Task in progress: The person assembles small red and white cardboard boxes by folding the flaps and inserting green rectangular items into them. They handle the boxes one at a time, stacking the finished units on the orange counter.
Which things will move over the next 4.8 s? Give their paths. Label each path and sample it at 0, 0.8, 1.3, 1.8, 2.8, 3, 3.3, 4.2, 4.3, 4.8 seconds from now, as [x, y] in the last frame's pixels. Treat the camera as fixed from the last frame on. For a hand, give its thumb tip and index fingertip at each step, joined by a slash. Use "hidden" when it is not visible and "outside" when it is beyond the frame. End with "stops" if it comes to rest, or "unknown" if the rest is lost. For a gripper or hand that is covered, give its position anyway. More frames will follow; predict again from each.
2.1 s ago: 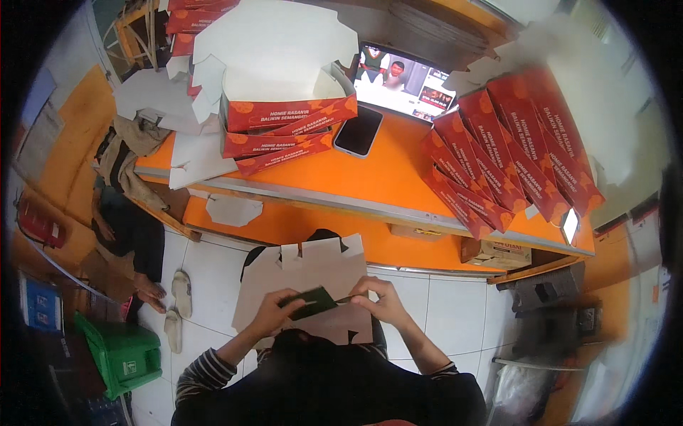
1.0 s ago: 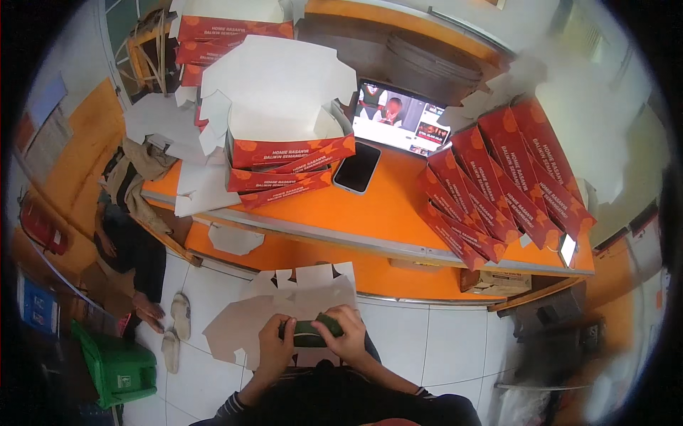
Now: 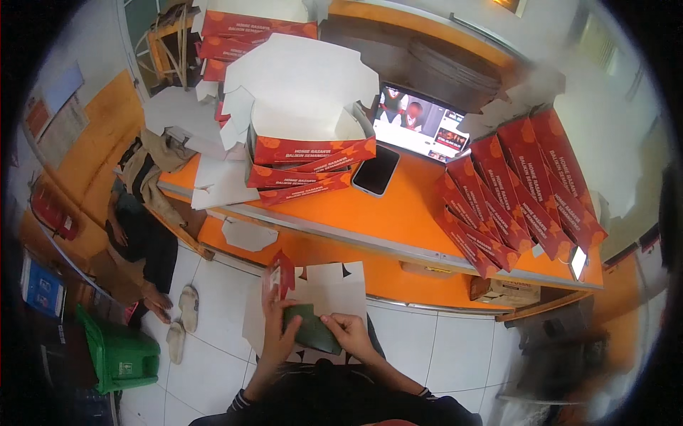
red, green and white folding box: [299, 317] [296, 316] [299, 310] [333, 310] [312, 317] [300, 315] [295, 323] [281, 328] [279, 329] [255, 149]
left hand: [297, 319]/[292, 303] [304, 352]/[286, 316] [290, 353]/[290, 333] [291, 333]/[264, 301] [296, 338]/[295, 329] [287, 331]/[287, 333] [278, 329]/[275, 338] [273, 344]/[267, 353] [273, 357]/[266, 355] [187, 242]/[205, 229]
right hand: [324, 317]/[326, 328] [306, 337]/[310, 312] [327, 328]/[334, 279] [317, 350]/[310, 327] [305, 337]/[294, 311] [302, 332]/[291, 312] [319, 337]/[326, 314] [298, 361]/[287, 328] [301, 360]/[287, 327] [347, 295]/[368, 264]

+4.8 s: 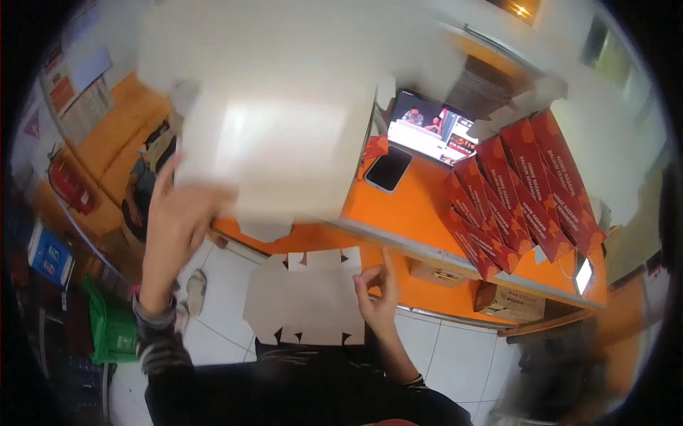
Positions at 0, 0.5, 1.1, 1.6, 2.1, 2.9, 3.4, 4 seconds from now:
red, green and white folding box: [277, 133] [326, 103] stops
pile of flat white box blanks: [307, 298] [310, 299] [285, 292] [200, 280] [139, 175] [189, 91] [190, 112] [186, 109]
left hand: [207, 207]/[225, 196] [326, 127]/[317, 124] [210, 302]/[204, 295] [242, 338]/[238, 329] [131, 244]/[125, 226] [170, 93]/[175, 93] [178, 122]/[179, 122] [121, 155]/[133, 149]
right hand: [350, 281]/[373, 252] [349, 317]/[368, 299] [338, 308]/[340, 293] [252, 303]/[254, 287] [232, 280]/[234, 251] [301, 284]/[298, 269] [311, 287]/[307, 279] [187, 343]/[189, 333]

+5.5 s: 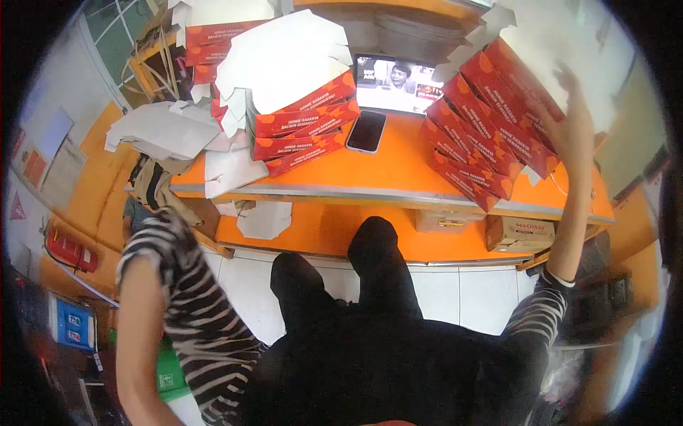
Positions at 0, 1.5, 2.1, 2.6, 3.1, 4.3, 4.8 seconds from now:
loose stack of red boxes: [486, 138] [504, 143] [509, 134] [427, 126] [163, 212] [200, 157] [195, 158]
open red box with white lid: [539, 85] [576, 108] [582, 102] [546, 75] [74, 152] hidden hidden
open red box with white lid: [502, 104] [545, 124] [554, 115] [484, 98] [123, 182] [179, 78] [179, 78]
open red box with white lid: [482, 122] [508, 128] [516, 125] [419, 119] [158, 208] [172, 120] [172, 120]
right hand: [538, 99]/[559, 70] [573, 167]/[576, 157] [581, 167]/[590, 147] [542, 161]/[548, 145] [119, 147]/[124, 131] unknown

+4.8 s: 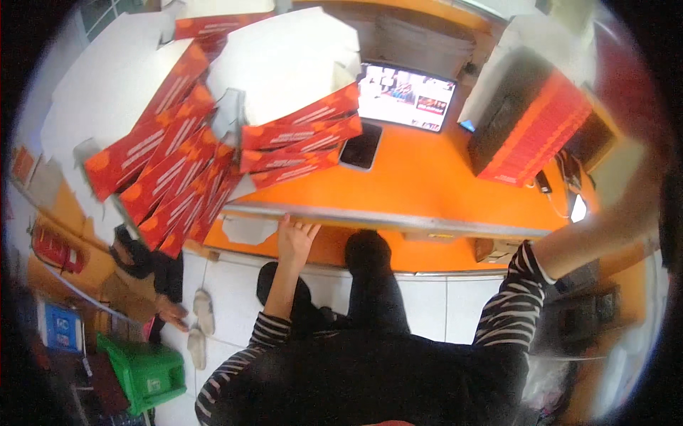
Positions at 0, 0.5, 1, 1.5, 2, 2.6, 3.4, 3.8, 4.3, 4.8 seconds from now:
tall nested stack of red boxes: [528, 117] [528, 117] [528, 117] [533, 126] [540, 141] [544, 136] [448, 282] [376, 272] [357, 260] [342, 291]
open red box with white lid: hidden [641, 103] [628, 133] [629, 121] [630, 137] hidden [554, 227] [481, 250] [528, 237] [403, 203]
left hand: [284, 219]/[291, 209] [291, 212]/[300, 206] [361, 275]/[372, 277] [482, 211]/[468, 161] [490, 181]/[483, 124] [473, 201]/[434, 124] [368, 336]/[367, 277] [318, 319]/[311, 269] [305, 309]/[299, 263] [332, 236]/[298, 161]

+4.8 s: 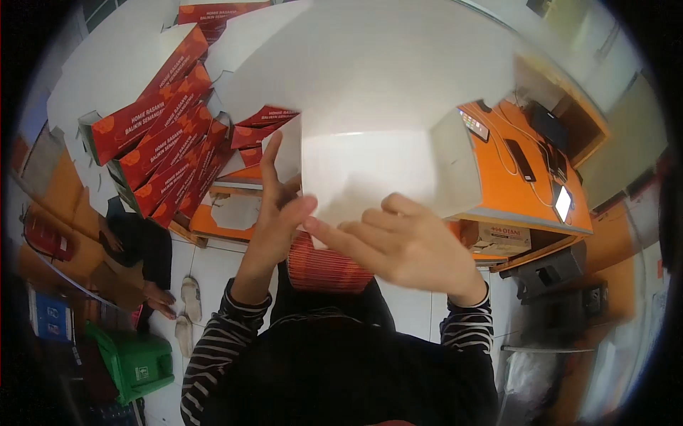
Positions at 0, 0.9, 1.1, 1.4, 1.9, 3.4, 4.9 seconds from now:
open red box with white lid: [379, 165] [357, 176] [352, 182] [344, 187] [364, 184] [318, 190] [305, 196]
open red box with white lid: [149, 69] [149, 69] [149, 69] [149, 69] [149, 69] [149, 69] [148, 40]
left hand: [312, 193]/[284, 131] [271, 161]/[275, 151] [264, 200]/[261, 170] [294, 234]/[282, 233] [310, 247]/[300, 235] [262, 202]/[282, 188] [164, 199]/[128, 203]
right hand: [367, 248]/[335, 224] [432, 179]/[424, 163] [420, 189]/[422, 177] [406, 203]/[409, 191] [421, 241]/[438, 209] [376, 187]/[379, 170] [192, 7]/[189, 18]

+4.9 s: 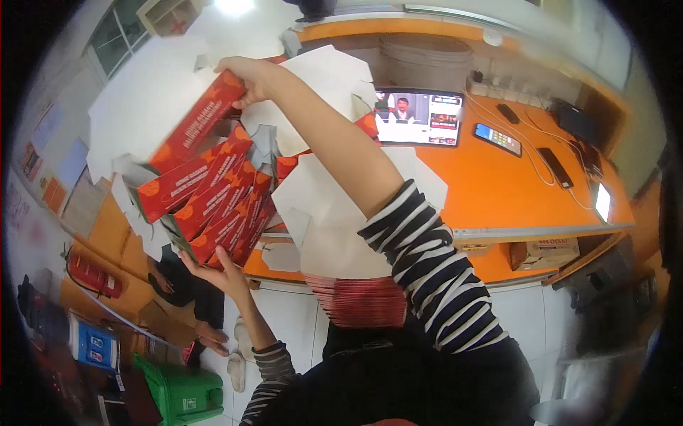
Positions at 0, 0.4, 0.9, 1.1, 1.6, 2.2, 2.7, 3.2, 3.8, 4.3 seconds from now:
open red box with white lid: [181, 106] [228, 114] [385, 211] [381, 218] [354, 222] [351, 219] [362, 228] [360, 227] [358, 231] [352, 237]
open red box with white lid: [187, 176] [187, 176] [187, 176] [187, 176] [187, 176] [187, 176] [187, 176] [187, 176] [187, 176] [182, 160]
left hand: [217, 249]/[182, 252] [203, 257]/[134, 268] [316, 266]/[302, 258] [321, 260]/[310, 260] [305, 264]/[293, 269] [300, 261]/[293, 269] [295, 261]/[307, 256] [296, 243]/[313, 211] [298, 248]/[309, 229] [161, 191]/[142, 183]
right hand: [215, 71]/[215, 81] [273, 91]/[283, 104] [436, 253]/[459, 210] [425, 256]/[450, 222] [406, 263]/[415, 244] [408, 263]/[411, 254] [405, 192]/[420, 208] [409, 202]/[420, 213] [410, 209]/[420, 215] [398, 222]/[408, 218]

